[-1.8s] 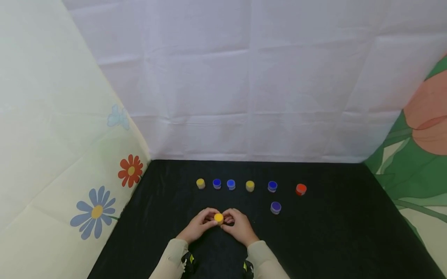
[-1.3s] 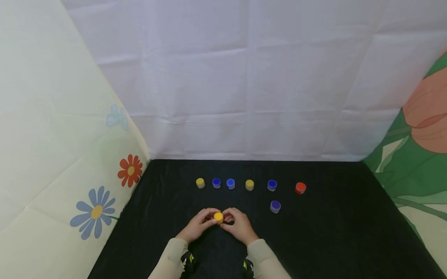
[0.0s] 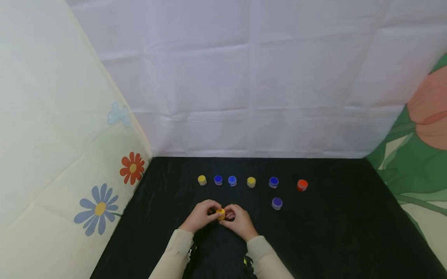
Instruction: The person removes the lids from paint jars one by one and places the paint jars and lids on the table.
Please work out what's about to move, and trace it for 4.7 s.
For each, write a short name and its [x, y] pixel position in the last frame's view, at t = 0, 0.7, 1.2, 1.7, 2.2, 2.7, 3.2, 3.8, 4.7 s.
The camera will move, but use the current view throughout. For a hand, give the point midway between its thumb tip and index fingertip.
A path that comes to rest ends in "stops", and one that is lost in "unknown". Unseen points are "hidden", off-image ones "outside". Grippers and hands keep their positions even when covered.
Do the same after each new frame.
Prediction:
golden yellow paint jar: [221, 216] [221, 214] [221, 208] [221, 200] stops
yellow paint jar lid: [220, 211] [212, 206] [214, 213] [220, 221] stops
purple paint jar: [277, 205] [277, 205] [277, 205] [277, 205] [277, 205] [277, 205] [276, 205] [276, 205] [271, 213]
purple paint jar lid: [277, 201] [277, 201] [277, 201] [277, 201] [277, 201] [277, 201] [277, 202] [277, 202] [271, 209]
left hand: [231, 213] [225, 204] [222, 212] [227, 222] [227, 221] [226, 221] [243, 217] [278, 204] [279, 213]
right hand: [230, 218] [230, 217] [231, 210] [231, 201] [230, 202] [236, 204] [272, 202] [290, 206] [285, 211]

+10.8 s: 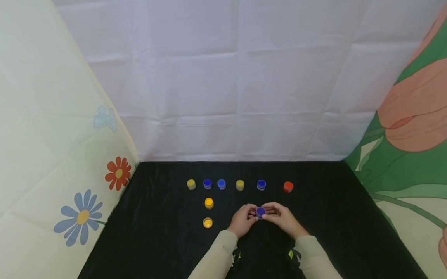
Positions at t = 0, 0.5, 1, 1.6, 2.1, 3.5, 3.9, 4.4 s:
purple paint jar lid: [261, 211] [260, 211] [260, 211] [261, 210] [261, 210] [265, 206] [273, 206] [274, 216]
right hand: [272, 211] [272, 211] [272, 211] [272, 210] [272, 210] [275, 206] [282, 208] [280, 216]

